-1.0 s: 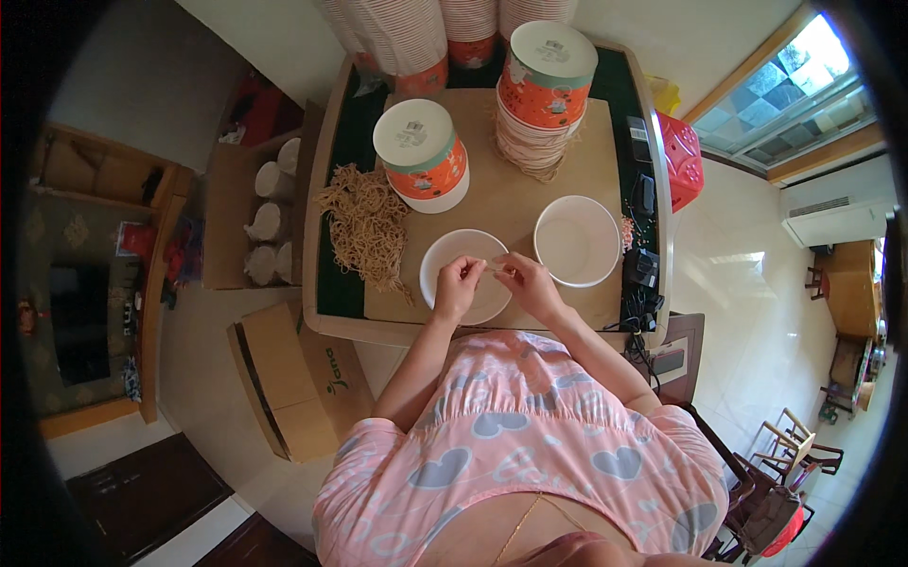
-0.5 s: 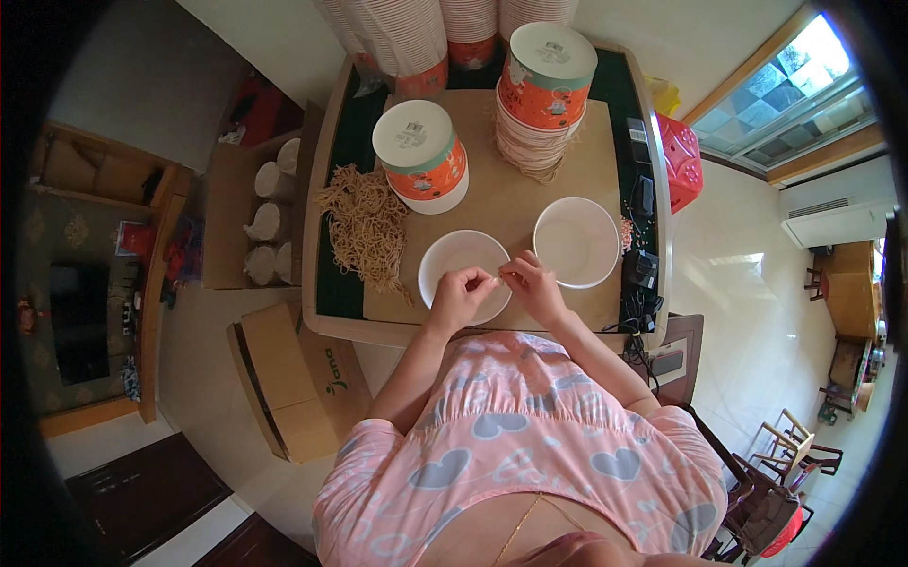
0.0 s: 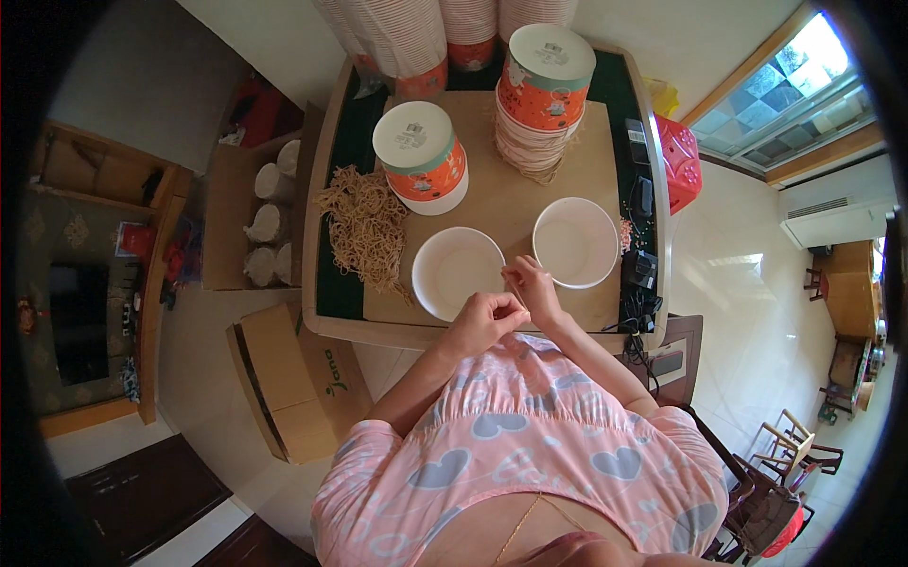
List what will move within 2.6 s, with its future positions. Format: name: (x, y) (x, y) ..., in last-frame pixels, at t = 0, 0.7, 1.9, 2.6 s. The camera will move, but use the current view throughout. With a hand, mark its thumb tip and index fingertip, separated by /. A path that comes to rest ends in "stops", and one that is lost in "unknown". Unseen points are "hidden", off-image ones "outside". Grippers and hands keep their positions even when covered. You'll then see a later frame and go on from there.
white paper bucket: (460, 274) (459, 274) (477, 240) (472, 222)
tan twine handle: (516, 295) (508, 277) (459, 293) (481, 281)
left hand: (522, 316)/(522, 321) (534, 298)/(538, 304) (454, 296)/(458, 296) (483, 261)/(477, 245)
right hand: (509, 276)/(509, 271) (504, 275)/(513, 263) (500, 298)/(496, 292) (516, 271)/(517, 264)

